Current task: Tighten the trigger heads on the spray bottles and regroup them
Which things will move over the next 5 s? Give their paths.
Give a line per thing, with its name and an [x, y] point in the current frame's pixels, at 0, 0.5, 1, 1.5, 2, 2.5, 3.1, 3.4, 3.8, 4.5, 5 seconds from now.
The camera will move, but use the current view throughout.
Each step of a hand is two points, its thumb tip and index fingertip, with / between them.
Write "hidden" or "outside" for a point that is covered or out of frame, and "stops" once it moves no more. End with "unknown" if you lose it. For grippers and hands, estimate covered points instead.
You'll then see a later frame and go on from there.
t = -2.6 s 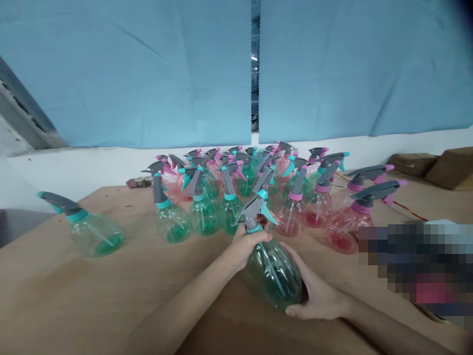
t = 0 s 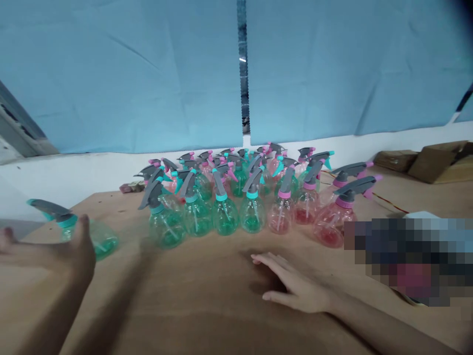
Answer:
green spray bottle with teal collar: [92, 235] [143, 247] [184, 258] [260, 245] [256, 248] [253, 244] [253, 242] [253, 242] [253, 240] [254, 241] [259, 247]
right hand: [266, 301]/[252, 259] [266, 301]/[252, 259] [265, 305]/[253, 255] [265, 277]/[268, 231] [263, 289]/[264, 235] [268, 284]/[262, 240] [271, 277]/[264, 241] [270, 277]/[264, 241] [271, 277]/[264, 240] [273, 278]/[264, 239] [273, 283]/[266, 238]

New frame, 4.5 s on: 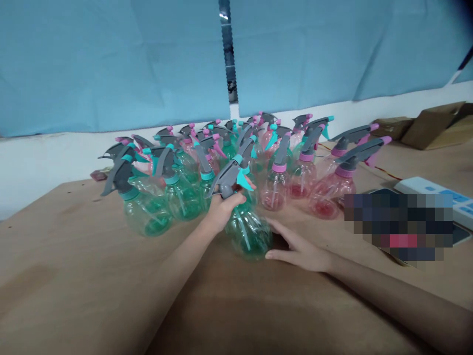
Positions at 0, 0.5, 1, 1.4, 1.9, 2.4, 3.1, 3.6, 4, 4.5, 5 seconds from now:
green spray bottle with teal collar: [245, 221] [251, 227] [255, 228] [252, 232] [286, 218] [305, 204] [303, 198] [303, 203] stops
green spray bottle with teal collar: hidden hidden hidden hidden hidden hidden hidden hidden [158, 168] [156, 142] [203, 243]
left hand: [247, 195]/[253, 189] [256, 204]/[254, 204] [266, 211]/[272, 214] [264, 207]/[273, 199] [293, 244]/[274, 196] [281, 242]/[282, 208] [282, 242]/[286, 216] [249, 246]/[256, 245] [158, 152]/[153, 145] [122, 108]/[105, 102] [184, 179]/[158, 202]
right hand: [266, 256]/[256, 218] [266, 262]/[258, 217] [265, 265]/[259, 217] [266, 259]/[262, 216] [296, 221]/[312, 187] [294, 207]/[322, 174] [295, 204]/[323, 172] [275, 254]/[263, 229] [267, 265]/[250, 236] [267, 264]/[251, 235] [264, 257]/[279, 208]

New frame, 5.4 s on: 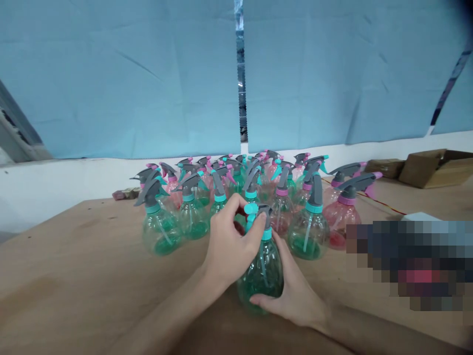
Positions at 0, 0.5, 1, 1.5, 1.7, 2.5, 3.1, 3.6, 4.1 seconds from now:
green spray bottle with teal collar: [262, 264] [255, 250] [253, 249] [253, 257] [253, 259] [253, 256] [253, 255] [252, 261] [188, 249]
left hand: [265, 214]/[252, 220] [263, 216]/[241, 193] [265, 218]/[246, 192] [263, 235]/[270, 218] [267, 234]/[270, 227] [270, 224]/[276, 217] [264, 225]/[266, 228] [270, 231]/[272, 233] [190, 236]/[173, 214]
right hand: [253, 300]/[271, 232] [269, 272]/[268, 230] [271, 273]/[266, 233] [267, 296]/[259, 237] [269, 295]/[259, 238] [267, 294]/[258, 241] [267, 293]/[258, 242] [265, 302]/[254, 247] [264, 303]/[248, 266]

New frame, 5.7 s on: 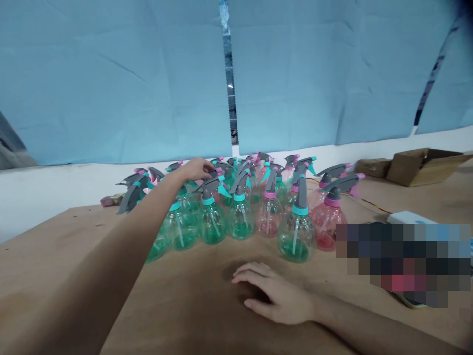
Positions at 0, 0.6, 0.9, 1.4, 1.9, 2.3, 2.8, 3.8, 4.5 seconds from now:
pink spray bottle with pink collar: [208, 183] [207, 164] [217, 189] [240, 253] [246, 261] [242, 259] [241, 258] [236, 254] [237, 253]
left hand: [211, 174]/[216, 171] [198, 139]/[200, 134] unknown
right hand: [249, 307]/[232, 284] [249, 307]/[232, 283] [251, 293]/[242, 251] [265, 271]/[257, 239] [250, 298]/[249, 238] [250, 294]/[250, 235] [252, 298]/[254, 232] [254, 292]/[247, 242] [254, 290]/[249, 241]

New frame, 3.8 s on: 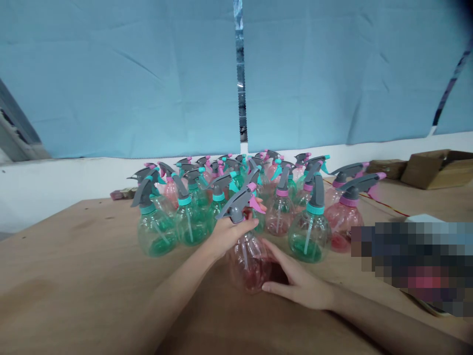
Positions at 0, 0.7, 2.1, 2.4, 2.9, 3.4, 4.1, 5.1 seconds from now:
pink spray bottle with pink collar: [248, 250] [249, 250] [218, 222] [220, 214] [221, 210] stops
green spray bottle with teal collar: [254, 207] [254, 207] [254, 207] [254, 207] [254, 207] [254, 207] [252, 208] [256, 242]
left hand: [260, 219]/[261, 214] [259, 218]/[256, 216] [229, 223]/[211, 204] [230, 216]/[215, 197] [232, 210]/[216, 191] [233, 212]/[222, 192] [252, 218]/[249, 217] [256, 205]/[254, 209]
right hand: [266, 289]/[259, 238] [265, 287]/[260, 238] [264, 296]/[250, 256] [263, 296]/[249, 257] [264, 298]/[248, 259] [264, 298]/[248, 260] [263, 298]/[247, 276] [266, 279]/[265, 242]

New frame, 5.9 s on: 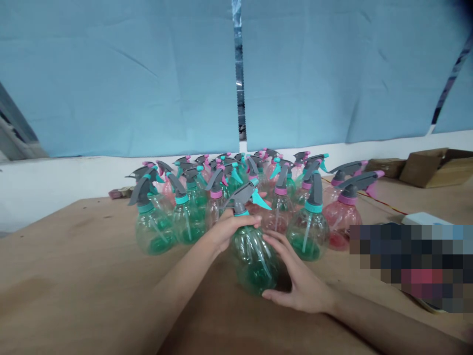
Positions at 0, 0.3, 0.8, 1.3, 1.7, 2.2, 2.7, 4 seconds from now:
green spray bottle with teal collar: [253, 248] [254, 249] [253, 248] [254, 248] [253, 247] [254, 248] [254, 246] [254, 228]
left hand: [263, 219]/[259, 220] [266, 214]/[263, 210] [264, 220]/[254, 227] [260, 224]/[258, 220] [260, 221]/[255, 224] [259, 221]/[255, 224] [259, 218]/[255, 223] [263, 221]/[251, 208]

